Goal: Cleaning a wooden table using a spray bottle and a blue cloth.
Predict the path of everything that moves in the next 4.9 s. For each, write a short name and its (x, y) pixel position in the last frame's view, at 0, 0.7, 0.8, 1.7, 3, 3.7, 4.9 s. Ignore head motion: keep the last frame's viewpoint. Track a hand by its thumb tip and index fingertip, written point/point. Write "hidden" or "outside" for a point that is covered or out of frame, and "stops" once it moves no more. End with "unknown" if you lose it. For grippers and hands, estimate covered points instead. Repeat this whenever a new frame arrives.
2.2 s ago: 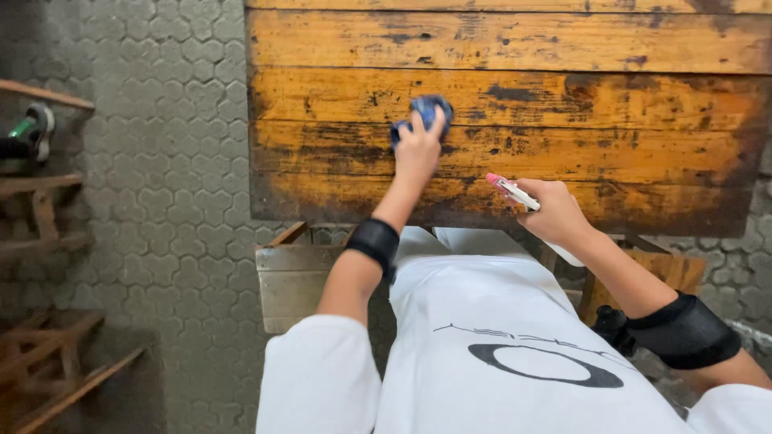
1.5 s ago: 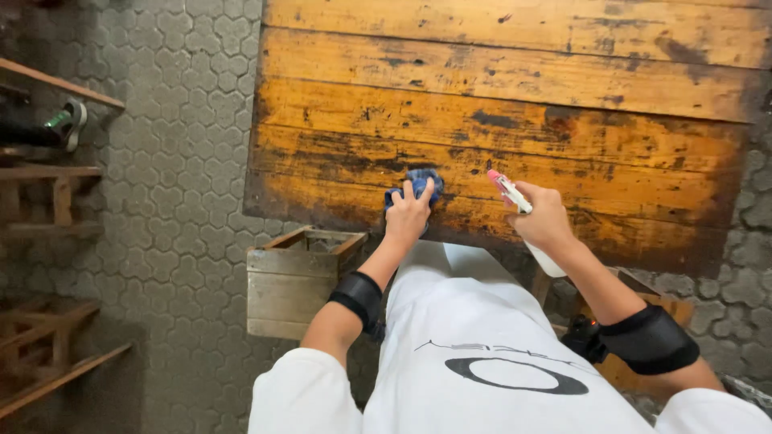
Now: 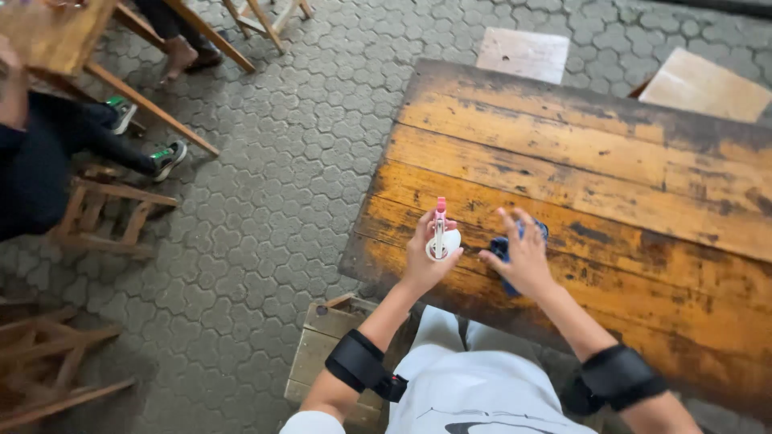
blue cloth: (519, 253) (498, 232) (499, 218) (544, 269) (663, 252) (743, 241) (748, 216)
white spray bottle with pink nozzle: (442, 236) (462, 206) (469, 203) (518, 210) (680, 219) outside outside
left hand: (460, 249)/(437, 208) (468, 208)/(462, 181) (473, 206)/(471, 182) (523, 216)/(527, 189) (695, 226)/(679, 201) outside outside
right hand: (479, 256)/(503, 209) (484, 258)/(485, 229) (489, 241)/(489, 214) (530, 287)/(536, 256) (644, 259)/(667, 234) (742, 232)/outside (744, 214)/(759, 195)

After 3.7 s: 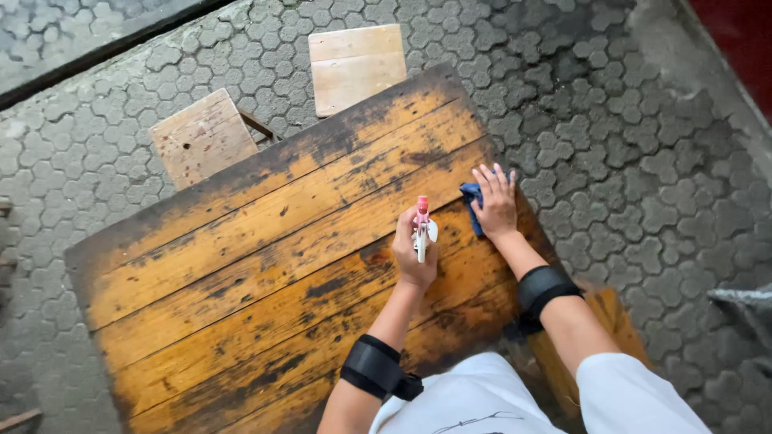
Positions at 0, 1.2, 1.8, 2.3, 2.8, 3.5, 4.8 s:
blue cloth: (480, 205) (473, 174) (521, 229) (496, 193) (515, 250) (500, 248) (415, 150)
white spray bottle with pink nozzle: (425, 231) (408, 202) (416, 213) (413, 221) (417, 230) (428, 272) (392, 171)
left hand: (431, 230)/(419, 206) (432, 199)/(413, 178) (427, 217)/(420, 191) (422, 222)/(412, 198) (421, 227)/(414, 205) (435, 236)/(426, 229) (387, 149)/(377, 143)
right hand: (475, 197)/(475, 169) (471, 173)/(463, 156) (518, 231)/(510, 215) (493, 194)/(489, 178) (510, 254)/(505, 237) (492, 248)/(488, 234) (413, 160)/(404, 145)

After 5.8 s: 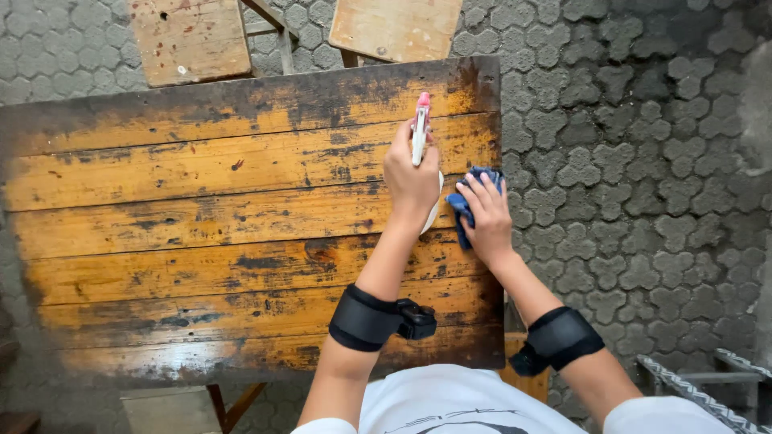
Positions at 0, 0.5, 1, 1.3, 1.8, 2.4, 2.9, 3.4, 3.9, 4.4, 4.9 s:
blue cloth: (474, 203) (461, 104) (464, 195) (470, 235) (466, 246) (460, 207) (446, 95) (426, 90) (433, 208) (465, 146) (475, 60)
white spray bottle with pink nozzle: (426, 165) (405, 198) (407, 214) (404, 239) (398, 293) (396, 289) (396, 195) (382, 178) (370, 207) (383, 184) (407, 150)
left hand: (429, 143)/(424, 123) (403, 179)/(405, 166) (404, 196)/(404, 179) (402, 217)/(402, 202) (400, 291)/(399, 271) (400, 282)/(395, 265) (397, 195)/(392, 174) (383, 176)/(373, 154) (370, 208)/(365, 183) (380, 186)/(377, 158) (406, 151)/(403, 126)
right hand: (464, 211)/(459, 183) (453, 107)/(453, 77) (454, 206)/(451, 179) (464, 243)/(460, 220) (458, 250)/(456, 229) (449, 200)/(453, 179) (433, 90)/(435, 55) (416, 97)/(411, 63) (425, 213)/(417, 190) (457, 146)/(462, 110) (466, 61)/(468, 21)

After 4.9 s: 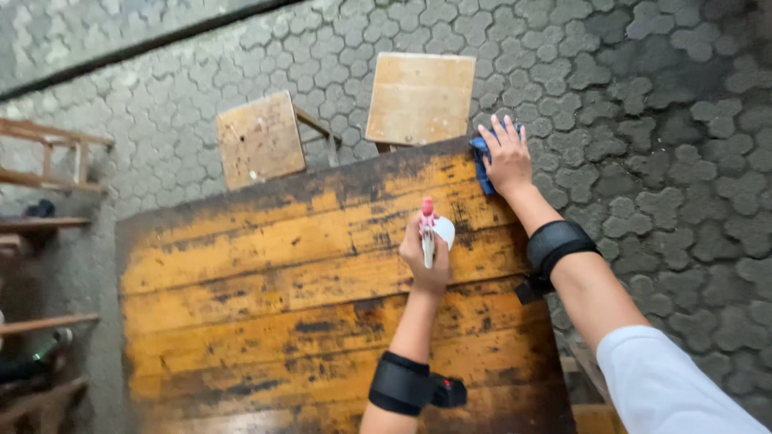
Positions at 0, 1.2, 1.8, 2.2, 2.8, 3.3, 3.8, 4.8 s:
blue cloth: (492, 154) (503, 350) (497, 249) (470, 138) (460, 206) (447, 143) (493, 140) (421, 241)
white spray bottle with pink nozzle: (434, 233) (386, 399) (407, 273) (416, 211) (407, 236) (417, 250) (417, 243) (348, 358)
left hand: (433, 234)/(428, 213) (389, 380)/(390, 367) (407, 267)/(398, 249) (414, 213)/(413, 193) (401, 218)/(403, 203) (417, 213)/(415, 210) (420, 203)/(419, 201) (349, 315)/(353, 310)
right hand: (484, 156)/(481, 126) (497, 346)/(494, 326) (489, 242)/(490, 212) (460, 139)/(457, 108) (453, 210)/(442, 183) (442, 145)/(433, 120) (487, 145)/(480, 117) (417, 245)/(404, 218)

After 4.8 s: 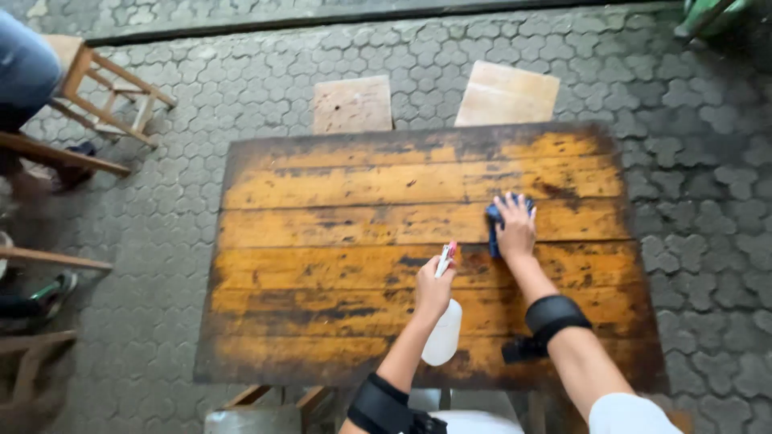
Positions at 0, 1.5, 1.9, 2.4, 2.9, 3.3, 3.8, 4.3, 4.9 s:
blue cloth: (505, 221) (517, 172) (517, 151) (521, 190) (502, 150) (510, 221) (482, 140) (496, 199) (507, 274)
white spray bottle with pink nozzle: (443, 307) (491, 197) (480, 185) (489, 184) (484, 193) (489, 211) (488, 216) (480, 237) (445, 300)
left hand: (451, 266)/(451, 265) (499, 172)/(489, 169) (482, 158)/(476, 155) (491, 161)/(479, 156) (482, 173)/(475, 169) (487, 186)/(480, 180) (480, 196)/(475, 185) (475, 209)/(473, 204) (455, 259)/(450, 256)
right hand: (499, 225)/(495, 198) (504, 172)/(509, 146) (509, 155)/(509, 126) (511, 199)/(505, 170) (492, 153)/(486, 129) (500, 230)/(490, 204) (471, 145)/(466, 119) (488, 204)/(482, 176) (497, 278)/(494, 248)

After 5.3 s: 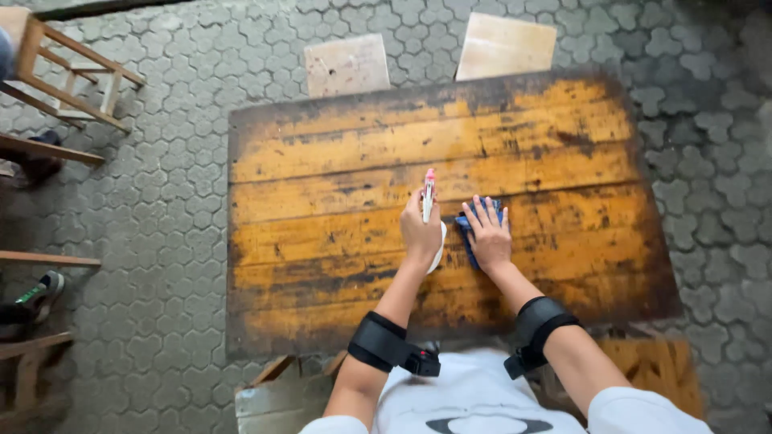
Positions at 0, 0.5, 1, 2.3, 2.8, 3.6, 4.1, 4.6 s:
blue cloth: (478, 227) (448, 123) (437, 119) (450, 149) (462, 218) (428, 187) (409, 106) (402, 94)
white spray bottle with pink nozzle: (432, 222) (424, 139) (416, 113) (412, 135) (379, 252) (383, 172) (377, 119) (377, 118)
left hand: (433, 201)/(431, 190) (423, 135)/(419, 124) (413, 107)/(410, 100) (411, 135)/(406, 116) (390, 217)/(387, 218) (384, 165)/(379, 152) (377, 115)/(372, 103) (378, 118)/(371, 99)
right hand: (468, 229)/(464, 202) (438, 125)/(435, 96) (429, 122)/(424, 98) (442, 154)/(435, 130) (454, 223)/(451, 194) (419, 192)/(413, 167) (398, 107)/(393, 80) (394, 102)/(389, 74)

